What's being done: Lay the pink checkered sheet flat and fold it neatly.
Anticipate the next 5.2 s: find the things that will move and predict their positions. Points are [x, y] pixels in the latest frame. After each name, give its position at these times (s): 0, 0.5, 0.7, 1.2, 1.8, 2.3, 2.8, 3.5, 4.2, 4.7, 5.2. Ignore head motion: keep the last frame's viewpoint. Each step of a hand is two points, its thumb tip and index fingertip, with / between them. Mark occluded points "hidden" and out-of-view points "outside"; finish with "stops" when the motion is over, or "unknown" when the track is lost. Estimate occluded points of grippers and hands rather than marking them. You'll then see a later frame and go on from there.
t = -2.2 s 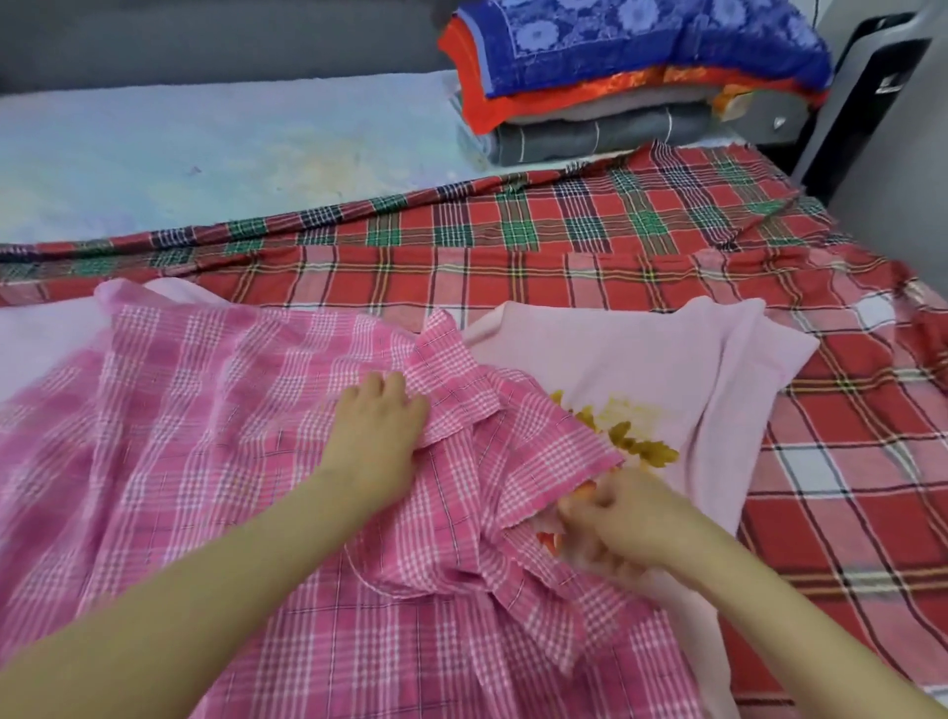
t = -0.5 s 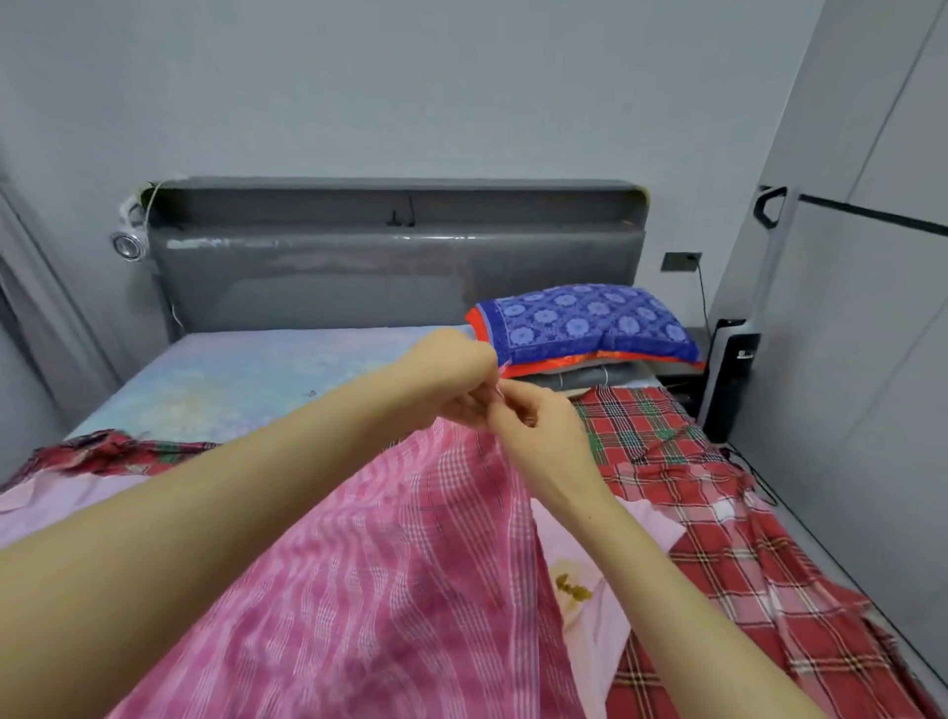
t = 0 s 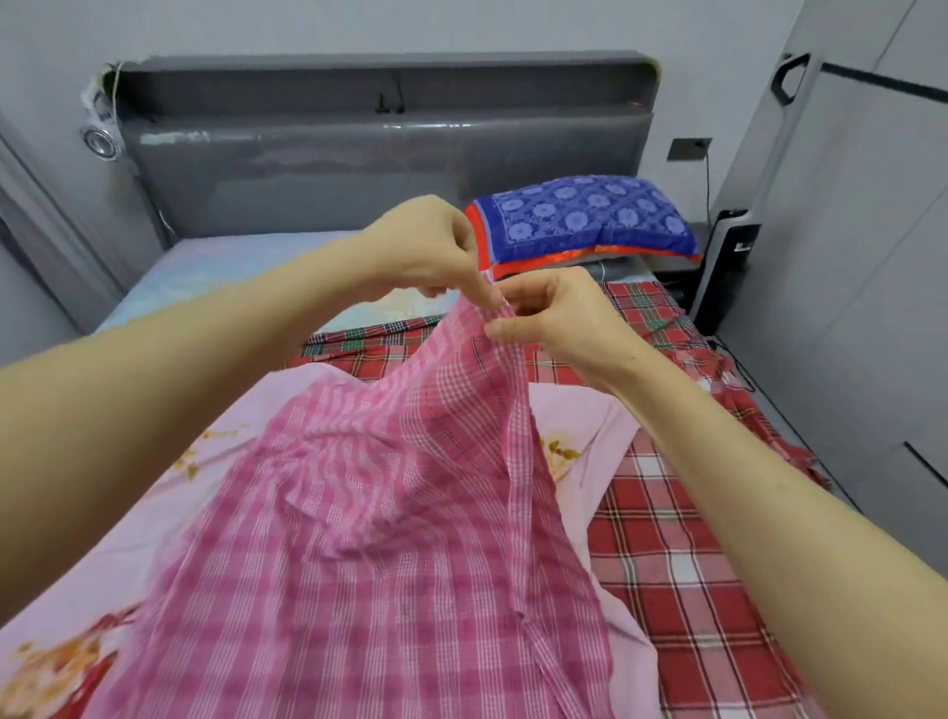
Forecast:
pink checkered sheet: [378, 563] outside outside outside outside outside outside outside hidden hidden hidden
left hand: [500, 304]/[475, 282] [599, 534]/[539, 525] outside outside outside outside outside outside unknown
right hand: [488, 334]/[474, 303] [600, 530]/[596, 519] outside outside outside outside outside outside unknown

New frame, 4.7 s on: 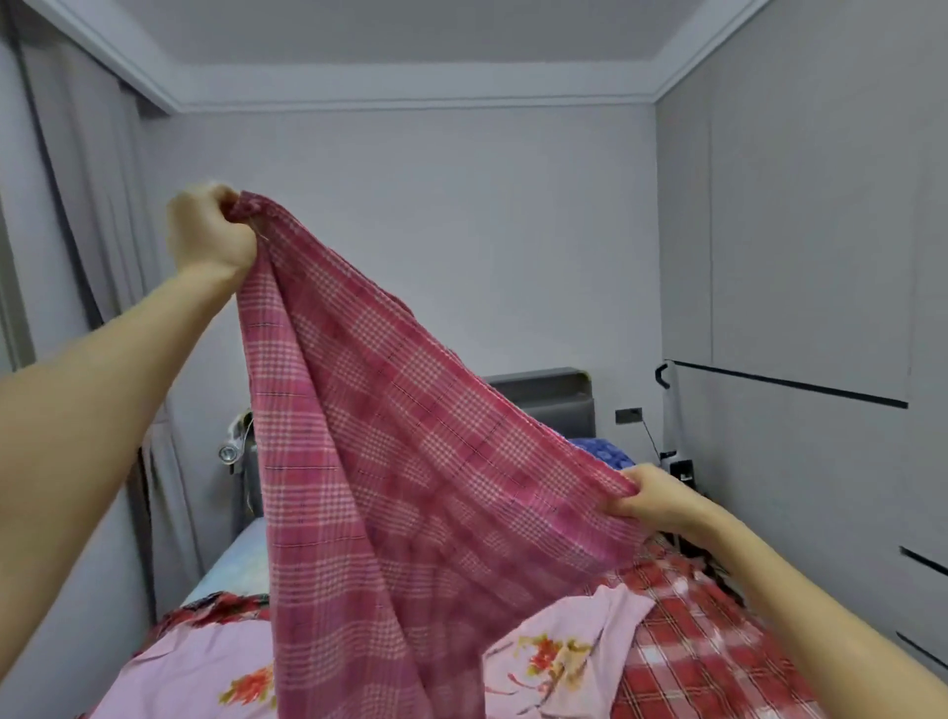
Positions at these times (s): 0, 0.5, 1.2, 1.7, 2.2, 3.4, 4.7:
pink checkered sheet: [407, 497] [419, 458] [400, 435] [356, 385] [316, 485] outside outside
left hand: [241, 218]/[252, 216] [175, 296]/[165, 298] [163, 320]/[167, 313] unknown
right hand: [609, 509]/[617, 517] [616, 297]/[613, 307] [518, 307]/[532, 317] [488, 227]/[486, 220] [523, 400]/[523, 401] outside outside

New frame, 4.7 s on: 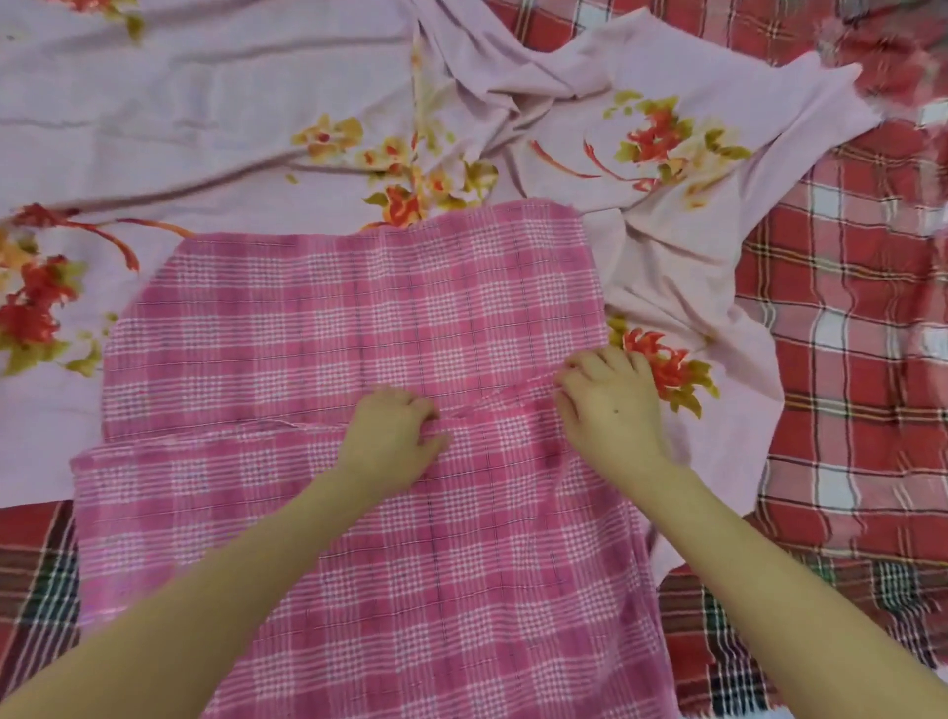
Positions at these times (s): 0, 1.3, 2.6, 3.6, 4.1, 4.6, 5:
pink checkered sheet: [393, 497] [386, 445] [371, 480] [365, 451] [378, 427] [390, 435] [395, 466]
left hand: [444, 438]/[428, 424] [436, 487]/[461, 471] [419, 609]/[444, 600] [531, 516]/[496, 496] [518, 382]/[506, 406] [421, 471]/[424, 415] [256, 495]/[239, 454]
right hand: [565, 393]/[569, 396] [650, 486]/[650, 469] [564, 465]/[563, 479] [586, 422]/[571, 426] [600, 408]/[592, 386] [587, 395]/[579, 375] [584, 391]/[593, 381]

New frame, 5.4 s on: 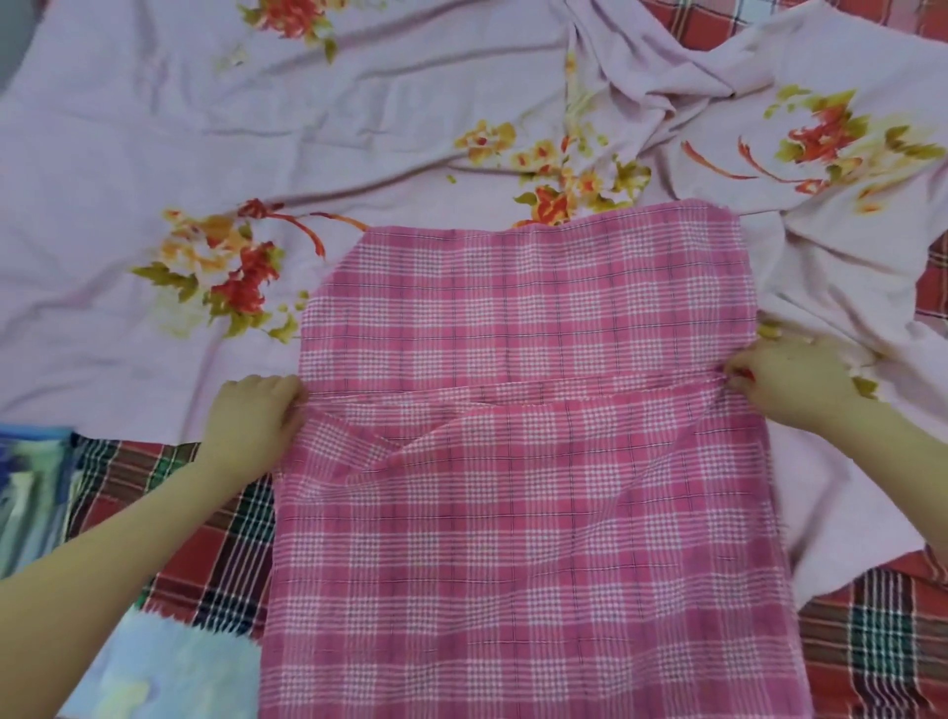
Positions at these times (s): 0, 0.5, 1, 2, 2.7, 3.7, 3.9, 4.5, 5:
pink checkered sheet: [533, 467] [526, 474] [520, 460] [496, 354] [491, 364] [509, 352] [505, 353] [496, 345] [489, 350]
left hand: [309, 410]/[291, 407] [309, 411]/[291, 420] [322, 424]/[306, 419] [353, 342]/[367, 343] [343, 235]/[339, 246] [359, 259]/[362, 269] [394, 258]/[407, 264] [369, 237]/[322, 235] [373, 241]/[378, 231]
right hand: [730, 372]/[727, 378] [732, 370]/[717, 370] [735, 397]/[740, 394] [392, 295]/[363, 291] [448, 273]/[426, 250] [477, 328]/[456, 339] [485, 324]/[462, 330] [461, 304]/[454, 304] [371, 226]/[356, 225]

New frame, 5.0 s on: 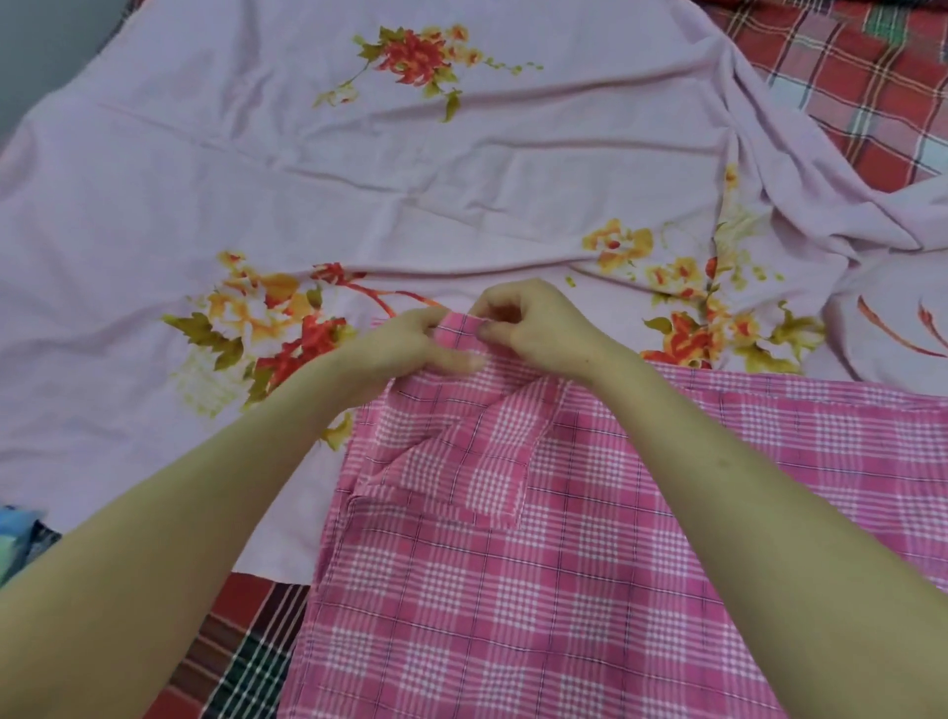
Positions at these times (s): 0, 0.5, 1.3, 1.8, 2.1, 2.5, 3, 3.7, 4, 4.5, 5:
pink checkered sheet: [615, 541] [633, 551] [620, 574] [632, 615] outside outside outside outside outside outside outside
left hand: [482, 359]/[486, 342] [508, 451]/[483, 417] [447, 361]/[422, 313] [435, 365]/[416, 369] [369, 469]/[352, 488] outside outside outside outside outside outside
right hand: [479, 335]/[463, 332] [600, 381]/[552, 344] [686, 396]/[684, 337] [924, 439]/[911, 418] outside outside outside outside outside outside outside

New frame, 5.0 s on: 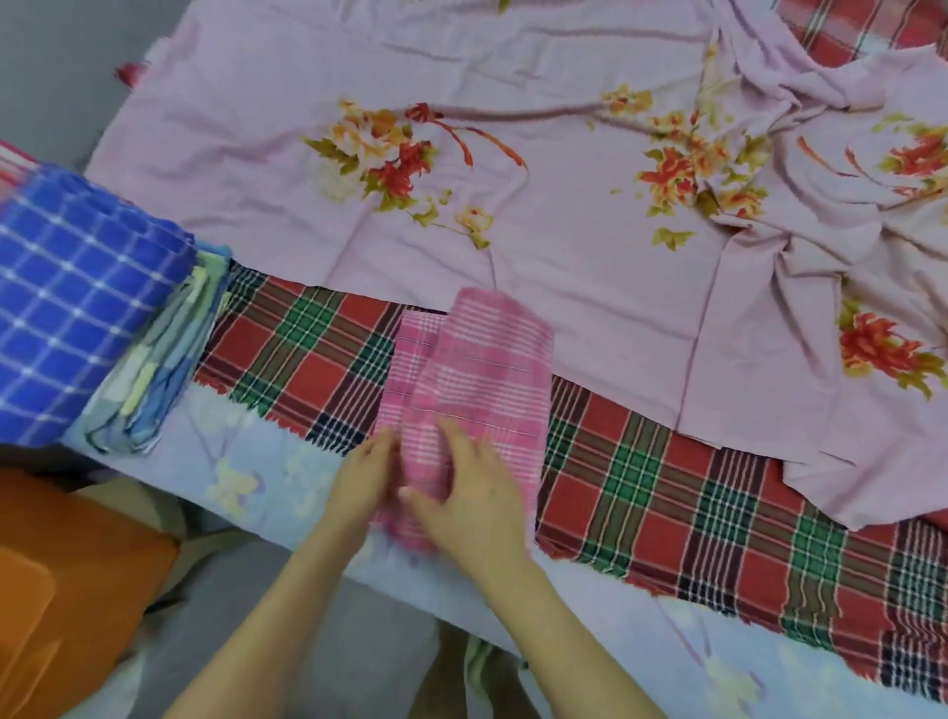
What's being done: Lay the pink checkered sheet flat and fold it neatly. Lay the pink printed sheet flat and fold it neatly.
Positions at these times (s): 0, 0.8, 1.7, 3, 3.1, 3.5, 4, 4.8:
pink checkered sheet: [471, 415] [454, 415] [299, 356] [2, 271] [2, 271] [2, 271] [2, 271] hidden
pink floral printed sheet: [585, 163] [585, 163] [585, 163] [585, 163] [585, 163] [360, 32] outside outside
left hand: [394, 427]/[421, 449] [372, 454]/[353, 502] [83, 428]/[56, 408] [65, 170]/[72, 182] [74, 182]/[65, 186] [74, 153]/[38, 138] outside outside
right hand: [402, 480]/[437, 414] [465, 374]/[525, 345] [394, 380]/[406, 362] [239, 172]/[267, 182] [243, 181]/[277, 180] [270, 224]/[287, 196] outside outside

